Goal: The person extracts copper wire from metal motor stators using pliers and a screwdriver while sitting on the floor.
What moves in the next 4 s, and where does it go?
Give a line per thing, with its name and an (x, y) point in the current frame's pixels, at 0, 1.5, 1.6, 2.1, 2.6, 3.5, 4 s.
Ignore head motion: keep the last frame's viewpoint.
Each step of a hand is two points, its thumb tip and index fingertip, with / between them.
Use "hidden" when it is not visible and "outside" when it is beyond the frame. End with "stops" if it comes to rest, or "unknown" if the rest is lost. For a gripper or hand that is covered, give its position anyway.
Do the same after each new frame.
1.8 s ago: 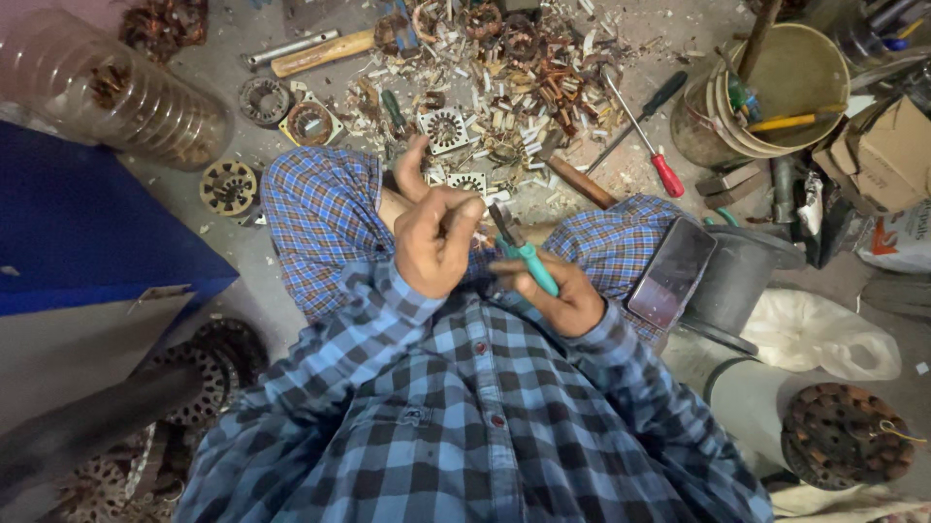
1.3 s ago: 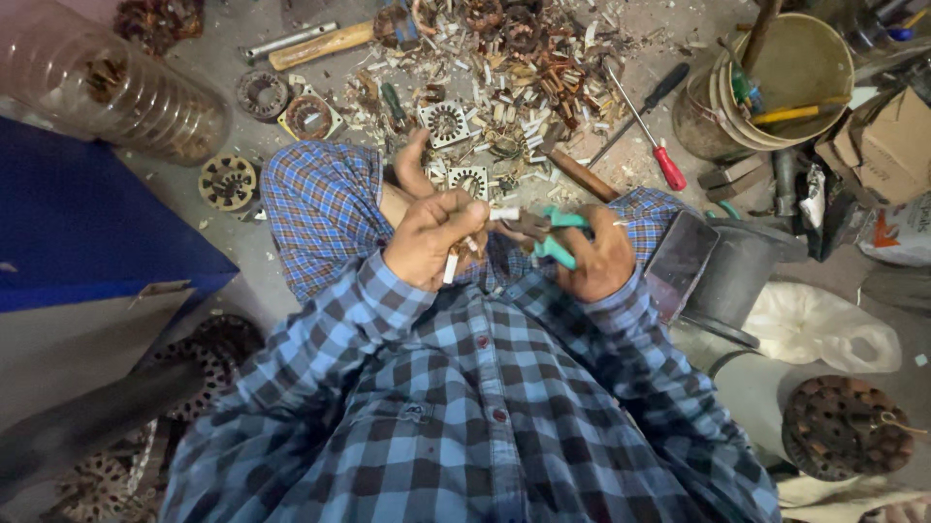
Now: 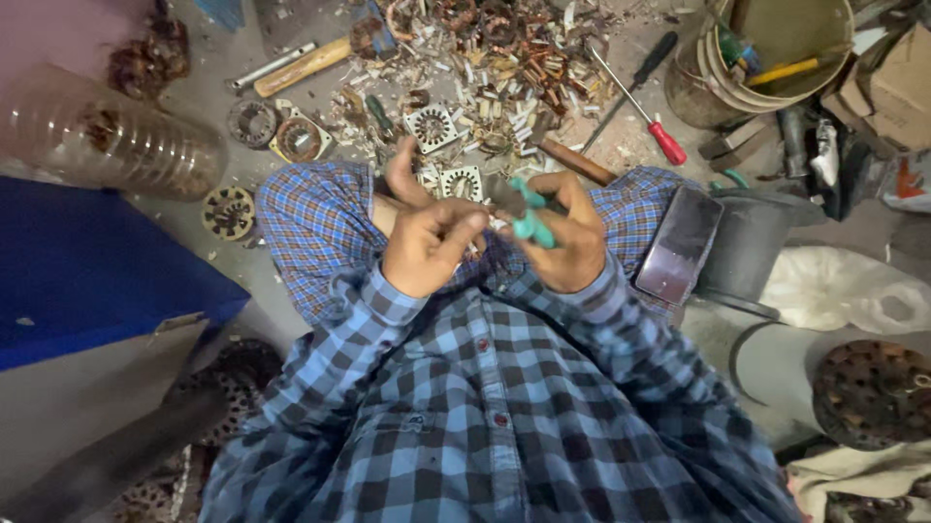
teal-handled pliers: (524, 212) (532, 218) (528, 237) (515, 273) (522, 239) (510, 247) (512, 225)
copper winding piece with white sleeves: (480, 230) (468, 205) (467, 208) (465, 221) (445, 222) (453, 230) (451, 221)
left hand: (477, 218)/(484, 216) (463, 196)/(459, 188) (462, 200)/(460, 187) (463, 207)/(474, 202) (443, 189)/(434, 201) (459, 199)/(459, 207) (450, 184)/(441, 198)
right hand: (505, 233)/(515, 209) (539, 255)/(541, 234) (531, 288)/(546, 285) (546, 291)/(550, 322) (528, 268)/(525, 232) (517, 278)/(505, 279) (515, 258)/(520, 220)

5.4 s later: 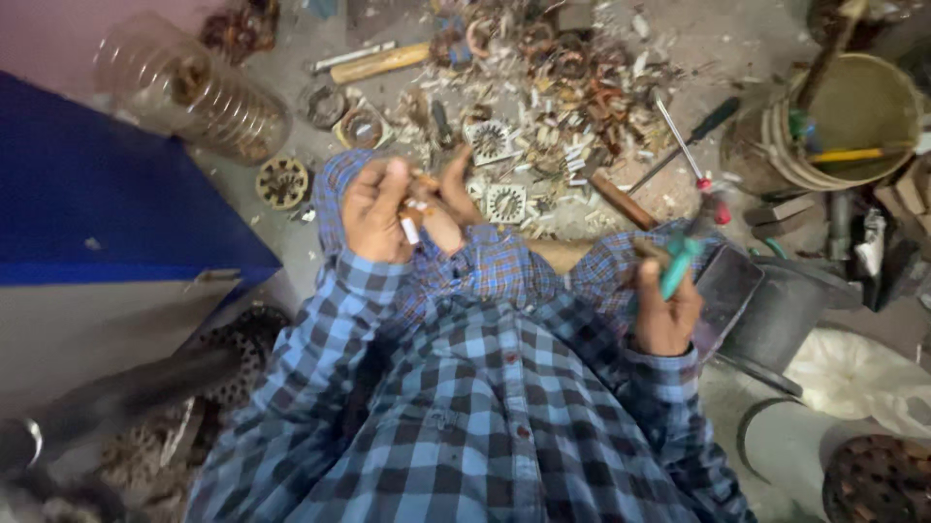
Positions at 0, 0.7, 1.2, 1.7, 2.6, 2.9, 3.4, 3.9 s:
teal-handled pliers: (687, 247) (545, 244) (534, 255) (539, 234) (542, 226) (552, 227) (536, 284) (591, 210)
copper winding piece with white sleeves: (415, 203) (476, 213) (463, 189) (473, 189) (497, 189) (498, 197) (500, 225) (536, 234)
left hand: (398, 161)/(408, 163) (469, 192)/(479, 185) (442, 172)/(456, 158) unknown
right hand: (642, 265)/(639, 247) (569, 277)/(554, 241) (520, 291)/(516, 258) (523, 264)/(520, 243) (541, 260)/(548, 220) (555, 262)/(557, 225) (572, 319)/(539, 340) (559, 258)/(554, 226)

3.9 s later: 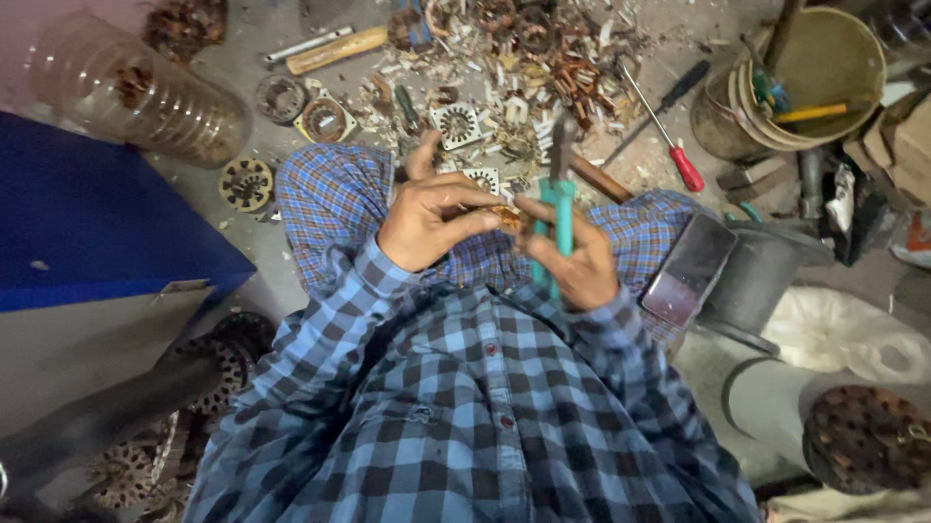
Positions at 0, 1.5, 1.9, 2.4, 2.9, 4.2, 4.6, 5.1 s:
teal-handled pliers: (557, 189) (519, 236) (576, 189) (575, 223) (566, 202) (604, 172) (602, 177) (573, 199)
copper winding piece with white sleeves: (503, 218) (470, 195) (371, 170) hidden hidden hidden hidden hidden
small copper winding piece with string: hidden hidden hidden hidden hidden (558, 197) (530, 207) (531, 210)
left hand: (491, 222)/(493, 207) (444, 179)/(465, 182) (342, 143)/(347, 150) unknown
right hand: (528, 241)/(522, 208) (524, 270)/(516, 241) (584, 228)/(550, 204) (566, 236)/(552, 234) (553, 225)/(542, 228) (564, 207)/(566, 193) (566, 203)/(562, 196) (544, 230)/(542, 214)

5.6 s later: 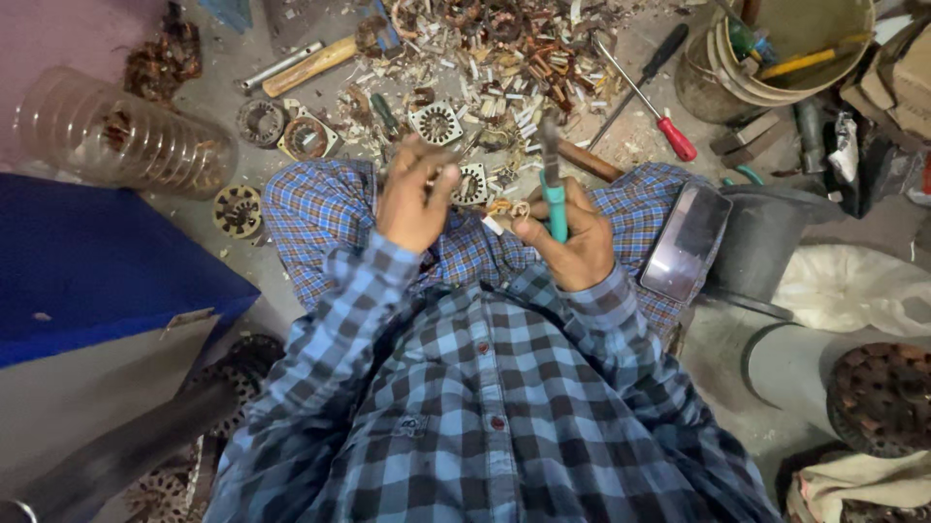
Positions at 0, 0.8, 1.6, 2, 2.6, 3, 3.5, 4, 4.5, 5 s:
teal-handled pliers: (553, 189) (541, 227) (537, 235) (540, 229) (538, 247) (539, 221) (537, 232) (526, 257) (532, 185) (563, 203)
small copper winding piece with string: (505, 212) (475, 186) (489, 215) (487, 208) (468, 208) (472, 204) (482, 207) (490, 209) (504, 213) (89, 157)
left hand: (463, 180)/(456, 161) (454, 205)/(471, 192) (467, 221)/(488, 209) (480, 208)/(485, 206) (456, 195)/(465, 191) (466, 197)/(470, 200) (472, 211)/(479, 201) (474, 209)/(483, 197) (483, 218)/(489, 202) (135, 129)/(119, 116)
right hand: (518, 227)/(527, 217) (553, 259)/(539, 223) (559, 257)/(544, 232) (559, 263)/(547, 236) (536, 277)/(533, 246) (557, 256)/(544, 215) (556, 273)/(542, 233) (543, 294)/(513, 277) (511, 228)/(511, 221) (537, 234)/(534, 213)

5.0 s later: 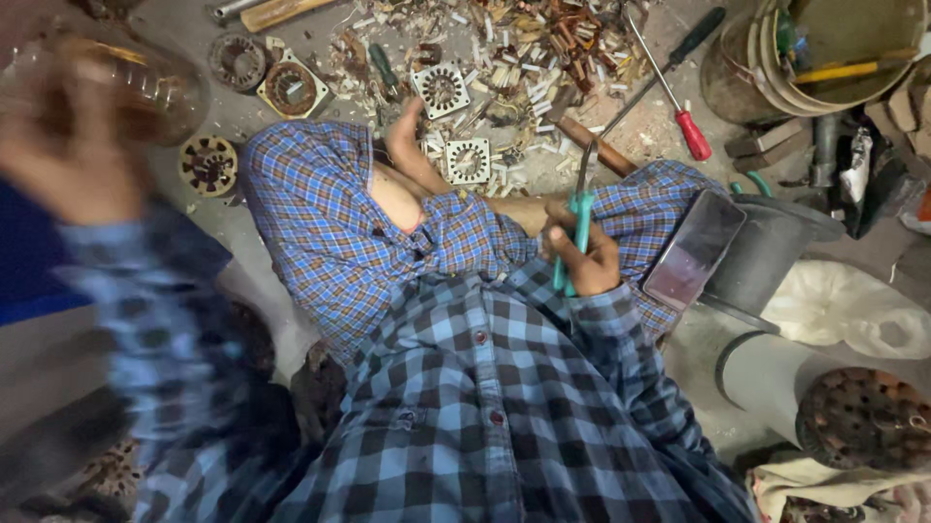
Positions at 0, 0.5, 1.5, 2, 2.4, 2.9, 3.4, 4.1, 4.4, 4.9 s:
teal-handled pliers: (580, 203) (582, 213) (587, 207) (557, 217) (553, 231) (547, 233) (533, 244) (548, 233) (553, 227) (568, 232)
copper winding arc with several white sleeves: hidden hidden (555, 108) (524, 155) (500, 175) (497, 192) (492, 188) (490, 199) (499, 189) (497, 206)
left hand: (118, 76)/(98, 57) (47, 52)/(33, 53) (516, 103)/(525, 93) (508, 188)/(499, 160) (480, 185)/(490, 156) (493, 190)/(476, 151) (479, 174)/(482, 147) (480, 189)/(481, 175) (500, 216)/(491, 165) (496, 215)/(504, 197)
right hand: (549, 233)/(548, 210) (555, 239)/(557, 224) (566, 235)/(562, 210) (543, 256)/(552, 216) (552, 267)/(559, 232) (544, 274)/(554, 227) (533, 285)/(519, 288) (562, 274)/(557, 234) (569, 264)/(564, 229) (589, 271)/(577, 229)

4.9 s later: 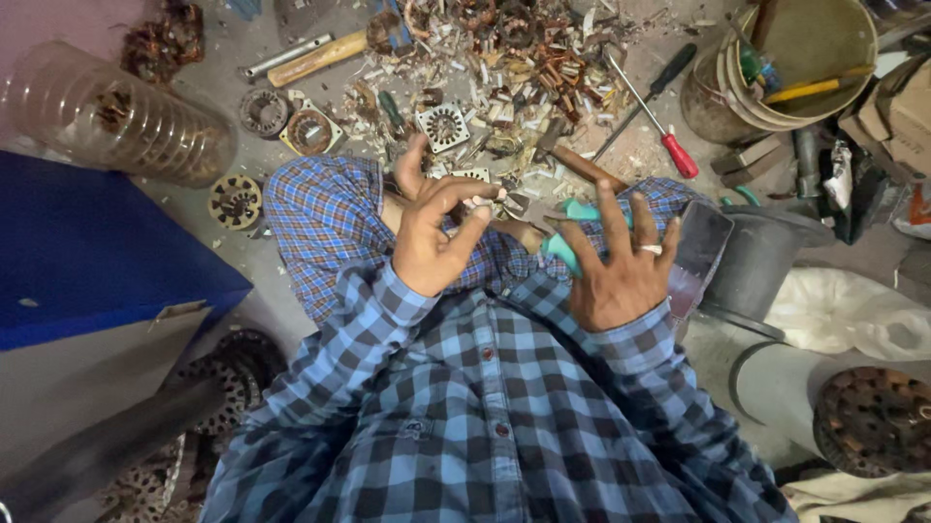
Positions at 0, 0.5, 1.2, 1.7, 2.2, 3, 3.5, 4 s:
teal-handled pliers: (556, 227) (549, 232) (558, 230) (548, 207) (574, 205) (535, 243) (533, 247) (551, 186)
copper winding arc with several white sleeves: (486, 203) (490, 210) (477, 211) (488, 224) (481, 208) (484, 210) (503, 226) (513, 226)
left hand: (485, 212)/(491, 194) (483, 219)/(494, 196) (487, 221)/(492, 195) (500, 238)/(503, 214) (477, 218)/(474, 183) (469, 191)/(469, 175) (488, 222)/(489, 205) (502, 223)/(504, 197)
right hand: (579, 264)/(564, 222) (568, 270)/(553, 228) (541, 270)/(538, 234) (520, 245)/(522, 230) (555, 237)/(556, 204) (535, 274)/(535, 240) (528, 276)/(520, 247) (525, 233)/(528, 217)

